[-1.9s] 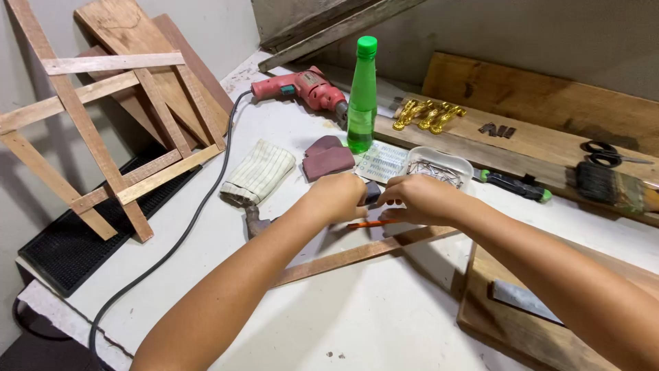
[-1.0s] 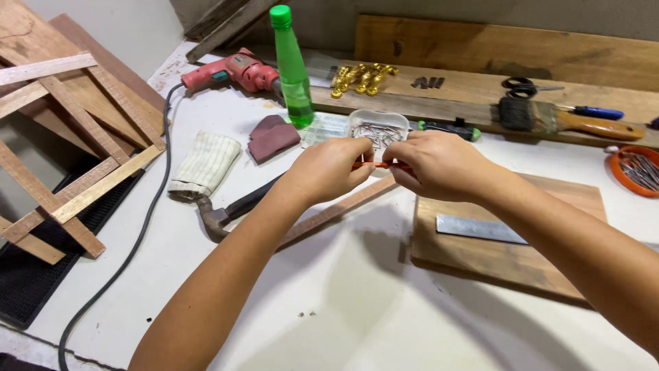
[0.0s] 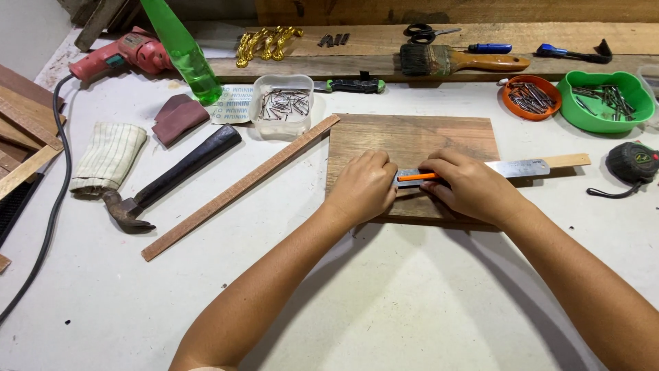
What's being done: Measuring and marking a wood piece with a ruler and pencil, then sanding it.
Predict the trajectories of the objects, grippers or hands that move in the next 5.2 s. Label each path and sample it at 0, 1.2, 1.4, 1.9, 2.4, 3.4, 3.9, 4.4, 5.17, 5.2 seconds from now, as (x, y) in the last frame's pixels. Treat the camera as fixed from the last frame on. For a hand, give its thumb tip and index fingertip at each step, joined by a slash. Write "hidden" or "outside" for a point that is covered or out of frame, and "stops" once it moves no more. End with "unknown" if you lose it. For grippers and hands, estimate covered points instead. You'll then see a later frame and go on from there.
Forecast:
orange pencil: (422, 176) (435, 144) (461, 126) (463, 143) (448, 153) (476, 143) (445, 149) (458, 150) (440, 141) (440, 141)
steel ruler: (458, 173) (455, 169) (457, 169) (457, 165) (457, 165) (462, 132) (399, 152) (392, 165) stops
left hand: (391, 183)/(388, 175) (392, 183)/(392, 163) (394, 182)/(392, 163) (392, 169)/(388, 154) (394, 170)/(391, 156) (387, 123)/(391, 119) (399, 137)/(377, 97) (398, 170)/(391, 131) (397, 170)/(399, 130) (397, 170)/(399, 131)
right hand: (424, 188)/(420, 167) (423, 151)/(424, 143) (452, 123)/(434, 147) (431, 155)/(431, 159) (419, 164)/(422, 166) (446, 139)/(459, 129) (414, 156)/(419, 146) (427, 136)/(414, 136) (415, 158)/(416, 162) (414, 158)/(415, 162)

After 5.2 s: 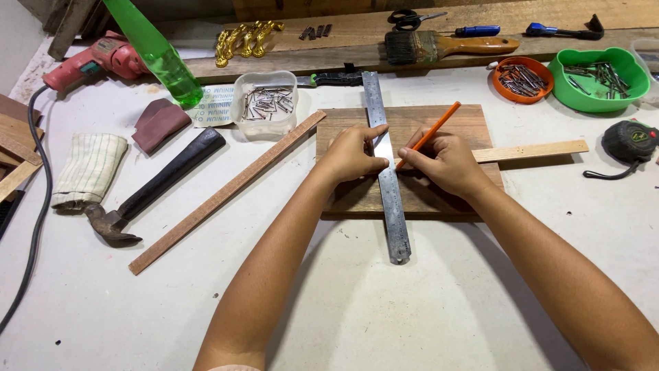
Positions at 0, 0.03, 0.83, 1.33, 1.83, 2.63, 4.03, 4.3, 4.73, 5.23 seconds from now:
orange pencil: (429, 134) (429, 134) (432, 133) (462, 127) (458, 164) (450, 135) (450, 181) (447, 183) (445, 182) (446, 173)
steel ruler: (384, 163) (384, 163) (385, 163) (379, 165) (379, 160) (408, 127) (420, 170) stops
pale wooden strip: (463, 157) (463, 157) (463, 157) (466, 160) (451, 163) (405, 163) (406, 164) (403, 163) stops
left hand: (387, 167)/(387, 125) (387, 167)/(387, 125) (387, 168)/(386, 125) (379, 171)/(378, 119) (377, 150)/(377, 110) (361, 121)/(337, 77) (332, 168)/(339, 165) stops
right hand: (404, 153)/(406, 157) (404, 153)/(405, 158) (404, 147)/(406, 150) (431, 131)/(424, 132) (436, 172)/(439, 155) (424, 153)/(430, 130) (437, 184)/(432, 173) (438, 184)/(428, 174) (434, 184)/(427, 175) (428, 172)/(419, 158)

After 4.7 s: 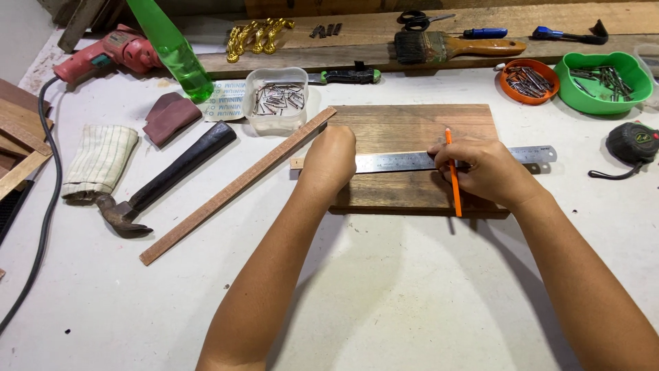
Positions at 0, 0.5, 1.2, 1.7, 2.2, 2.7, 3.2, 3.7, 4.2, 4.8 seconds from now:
orange pencil: (453, 172) (454, 164) (449, 120) (444, 123) (459, 122) (462, 144) (446, 170) (435, 164) (467, 119) (449, 130)
steel ruler: (427, 160) (430, 158) (443, 161) (445, 159) (444, 160) (453, 134) (422, 161) (401, 176) stops
left hand: (340, 158)/(344, 157) (339, 159)/(345, 155) (397, 175)/(398, 160) (395, 176)/(398, 160) (395, 177)/(398, 159) (378, 140)/(385, 126) (388, 125)/(390, 103) (402, 169)/(406, 137) stops
right hand: (442, 174)/(436, 165) (437, 162)/(429, 149) (419, 132)/(423, 140) (414, 138)/(415, 146) (426, 128)/(425, 136) (428, 157)/(437, 128) (411, 175)/(425, 157) (418, 159)/(416, 147) (435, 125)/(438, 129) (419, 144)/(424, 150)

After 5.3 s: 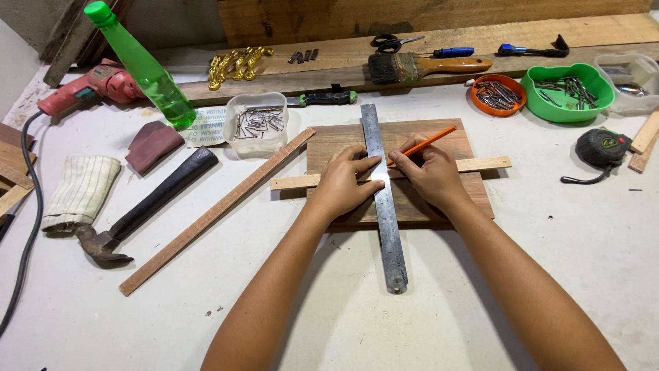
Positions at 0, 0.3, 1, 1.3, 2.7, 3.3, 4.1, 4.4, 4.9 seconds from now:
orange pencil: (422, 145) (420, 147) (413, 164) (407, 157) (448, 167) (456, 173) (458, 174) (470, 174) (468, 173)
steel ruler: (381, 191) (382, 191) (385, 190) (386, 191) (418, 182) (431, 184) stops
pale wooden strip: (392, 172) (392, 172) (392, 172) (388, 173) (344, 181) stops
left hand: (383, 186)/(379, 159) (383, 184)/(378, 158) (377, 158)/(372, 131) (379, 179)/(383, 142) (334, 189)/(345, 161) (338, 187)/(345, 167) (348, 187)/(347, 173) (346, 189)/(345, 176) (341, 178)/(346, 173)
right hand: (392, 155)/(400, 161) (393, 161)/(399, 168) (380, 190)/(404, 164) (379, 181)/(400, 156) (434, 196)/(437, 177) (437, 198)/(443, 181) (441, 201)/(447, 183) (452, 197)/(457, 180) (450, 196)/(457, 183)

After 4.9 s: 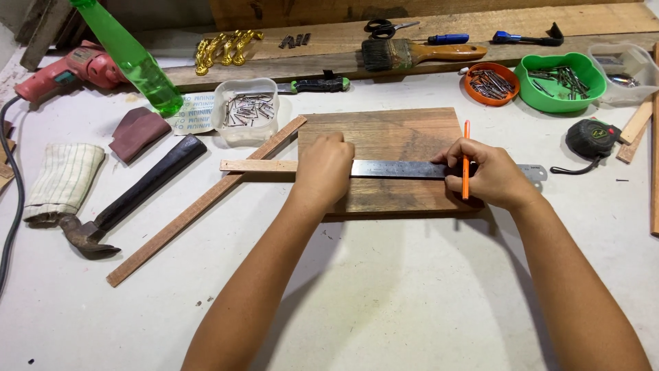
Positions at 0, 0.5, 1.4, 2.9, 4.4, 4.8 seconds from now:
orange pencil: (465, 160) (463, 159) (443, 134) (475, 144) (488, 142) (440, 140)
steel ruler: (427, 169) (438, 173) (445, 171) (445, 172) (385, 183) (394, 184)
left hand: (337, 165)/(343, 160) (383, 182)/(385, 164) (389, 183)/(390, 166) (388, 183)/(386, 164) (388, 161)/(390, 124) (393, 165)/(387, 141)
right hand: (447, 183)/(454, 170) (443, 182)/(437, 162) (414, 140)/(414, 151) (447, 135)/(442, 141) (486, 120)/(449, 125) (415, 151)/(416, 155)

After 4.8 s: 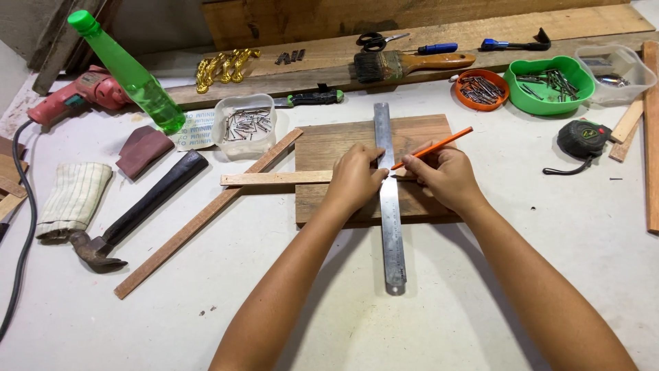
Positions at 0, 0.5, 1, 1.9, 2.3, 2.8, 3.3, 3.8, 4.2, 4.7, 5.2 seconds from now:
orange pencil: (431, 148) (439, 149) (432, 151) (431, 148) (433, 150) (433, 159) (434, 160) (443, 165) (412, 188) (440, 172) (398, 167)
steel ruler: (389, 192) (388, 192) (387, 195) (390, 193) (391, 194) (390, 194) (390, 195) (391, 198) (398, 195) (399, 183) (402, 183)
left hand: (387, 174)/(380, 150) (395, 185)/(386, 160) (395, 186)/(384, 160) (397, 187)/(382, 159) (397, 187)/(383, 160) (396, 188)/(382, 160) (397, 189)/(383, 161) (389, 180)/(383, 166) (377, 183)/(397, 169) (379, 183)/(380, 165) (378, 186)/(370, 172)
right hand: (407, 160)/(409, 164) (414, 155)/(414, 160) (409, 160)/(411, 167) (408, 160)/(410, 166) (410, 156)/(412, 161) (410, 167)/(412, 172) (409, 163)/(414, 169) (424, 156)/(419, 164) (393, 215)/(406, 184) (420, 191)/(425, 162) (407, 168)/(409, 160)

